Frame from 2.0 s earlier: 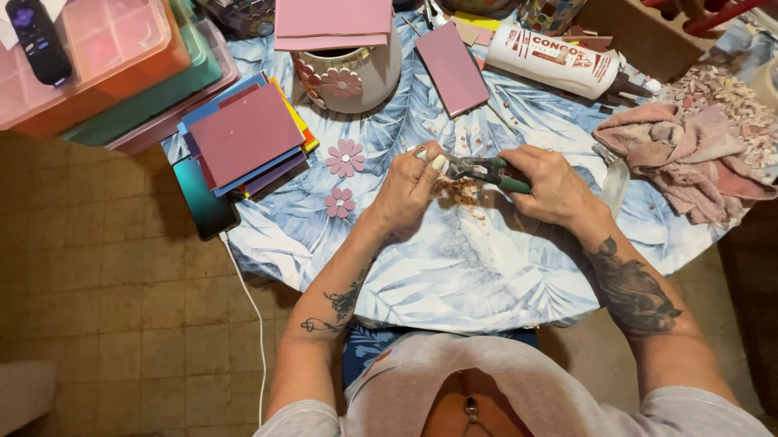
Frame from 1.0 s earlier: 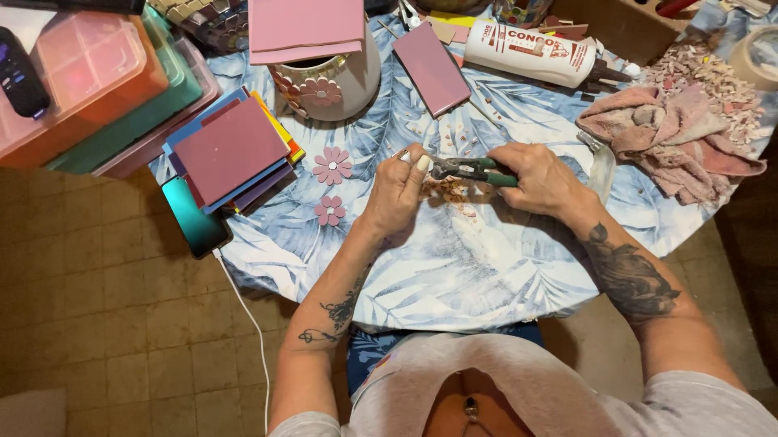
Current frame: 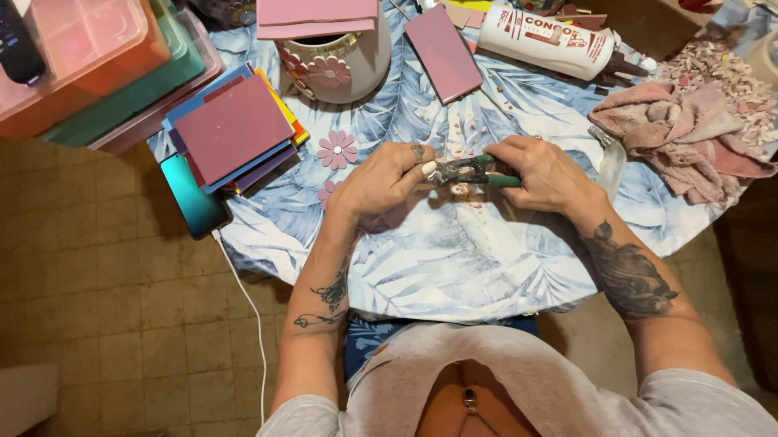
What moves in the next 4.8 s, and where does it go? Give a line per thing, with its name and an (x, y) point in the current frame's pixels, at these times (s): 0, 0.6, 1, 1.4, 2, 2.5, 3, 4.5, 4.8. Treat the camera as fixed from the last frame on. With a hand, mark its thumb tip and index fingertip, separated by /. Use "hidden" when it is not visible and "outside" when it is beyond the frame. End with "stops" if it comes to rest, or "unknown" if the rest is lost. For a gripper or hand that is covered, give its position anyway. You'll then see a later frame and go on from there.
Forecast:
green-handled tile nippers: (470, 171) (476, 166) (480, 158) stops
left hand: (431, 166)/(429, 176) (430, 147)/(418, 176) (439, 148)/(442, 161) (438, 146)/(441, 160) (435, 144)/(440, 162) (437, 147)/(441, 166) (432, 151)/(436, 169) (437, 148)/(441, 162) (436, 149)/(442, 161)
right hand: (492, 181)/(485, 155) (498, 180)/(490, 158) (503, 172)/(496, 151) (498, 171)/(496, 148) (501, 170)/(497, 146) (502, 167)/(503, 155) (501, 173)/(494, 145) (502, 171)/(493, 150) (501, 168)/(500, 158)

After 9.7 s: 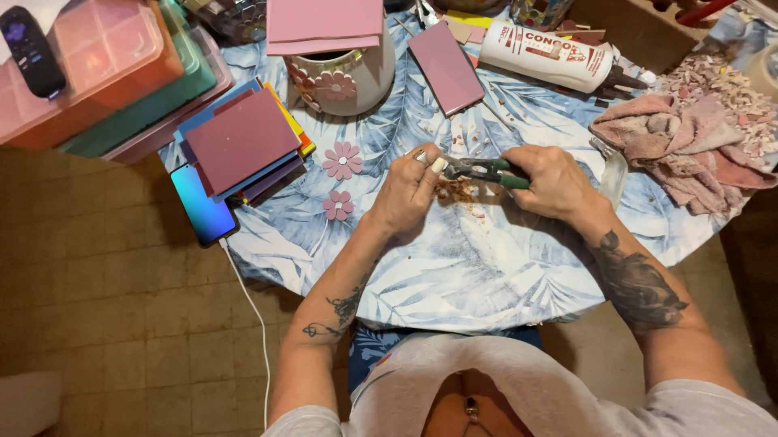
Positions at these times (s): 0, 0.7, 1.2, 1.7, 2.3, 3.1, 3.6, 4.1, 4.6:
left hand: (436, 163)/(438, 178) (436, 167)/(438, 178) (439, 161)/(442, 172) (439, 160)/(442, 174) (438, 161)/(442, 176) (436, 175)/(436, 182) (435, 176)/(437, 186) (437, 185)/(436, 193) (437, 186)/(439, 195)
right hand: (501, 182)/(505, 171) (502, 185)/(496, 168) (501, 182)/(497, 157) (498, 179)/(497, 159) (505, 178)/(504, 166) (508, 190)/(494, 165) (505, 188)/(499, 173) (513, 198)/(495, 170) (507, 195)/(497, 176)

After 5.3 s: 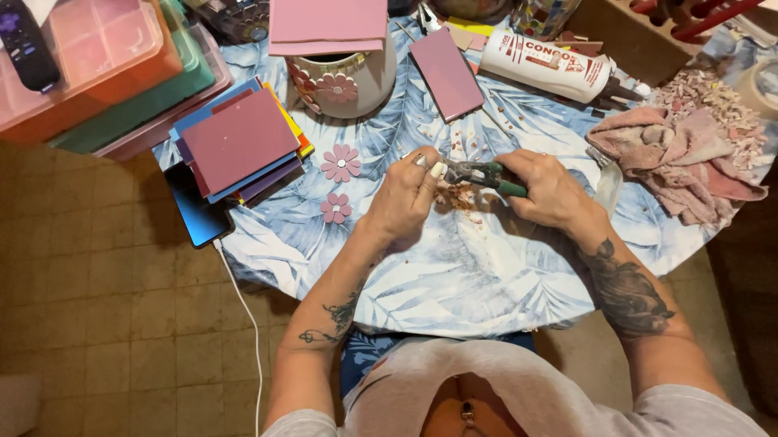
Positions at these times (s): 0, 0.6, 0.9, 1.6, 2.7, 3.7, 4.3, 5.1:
green-handled tile nippers: (479, 176) (481, 180) (482, 183) (477, 191) (521, 141) (542, 127) (537, 135) (517, 142)
left hand: (433, 166)/(438, 178) (438, 169)/(439, 182) (438, 177)/(438, 189) (437, 185)/(430, 196) (437, 159)/(438, 171) (439, 161)/(448, 141) (435, 161)/(448, 136) (442, 160)/(453, 141)
right hand: (506, 195)/(493, 166) (504, 191)/(496, 173) (503, 195)/(494, 174) (504, 202)/(495, 182) (512, 166)/(511, 152) (518, 145)/(507, 139) (515, 147)/(505, 142) (521, 165)/(544, 118)

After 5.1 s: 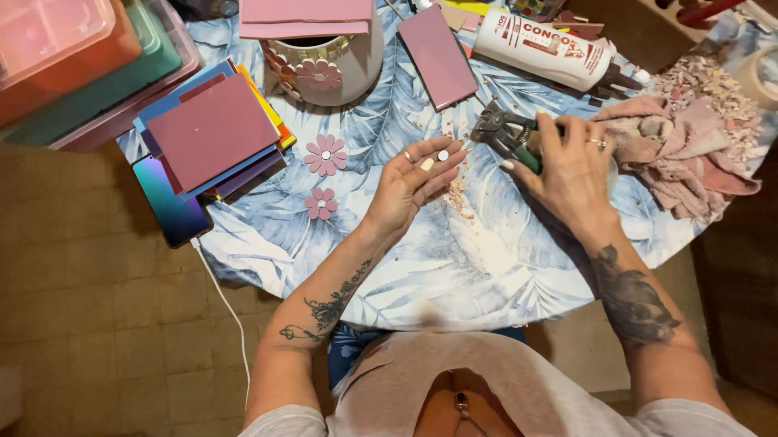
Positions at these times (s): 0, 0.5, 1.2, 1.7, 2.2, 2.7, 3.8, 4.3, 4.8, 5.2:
small round white tile piece: (442, 155) (430, 191) (355, 210) (352, 199) (333, 202) (318, 204) (315, 203) (313, 203) (313, 202) (319, 203)
left hand: (434, 163)/(446, 142) (410, 230)/(424, 181) (305, 264)/(291, 218) (257, 245)/(260, 224) (256, 244)/(261, 228) (256, 245)/(263, 229) (259, 247)/(266, 229) (258, 247)/(265, 229) (263, 246)/(264, 226) (273, 239)/(260, 211)
right hand: (516, 165)/(541, 116) (456, 193)/(454, 175) (332, 214)/(337, 205) (332, 205)/(337, 189) (311, 204)/(312, 192) (293, 206)/(295, 192) (289, 203)/(293, 194) (290, 201)/(292, 196) (293, 202)/(293, 197) (305, 211)/(308, 194)

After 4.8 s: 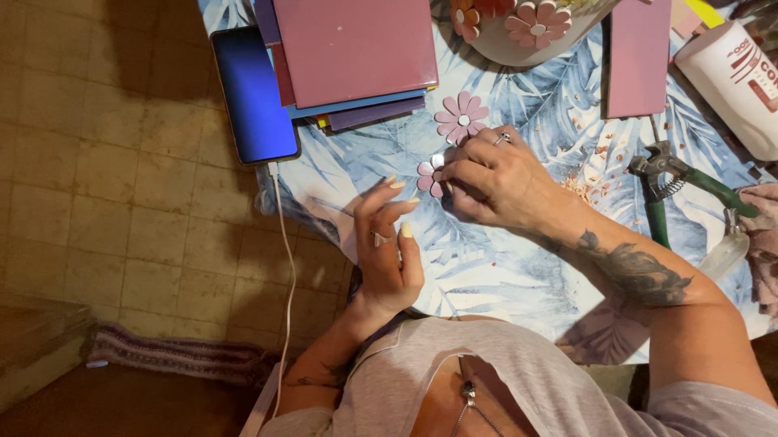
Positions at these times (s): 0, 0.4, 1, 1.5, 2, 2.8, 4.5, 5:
green-handled tile nippers: (670, 181) (670, 181) (670, 181) (670, 181) (670, 181) (670, 181) outside outside
left hand: (403, 228)/(416, 207) (413, 221)/(418, 187) (416, 221)/(421, 189) (417, 224)/(427, 191) (484, 362)/(466, 304) (440, 284)/(429, 273) unknown
right hand: (448, 184)/(447, 176) (448, 195)/(462, 177) (448, 197)/(464, 179) (458, 196)/(476, 179) (530, 322)/(537, 322) (658, 250)/(664, 250) outside outside

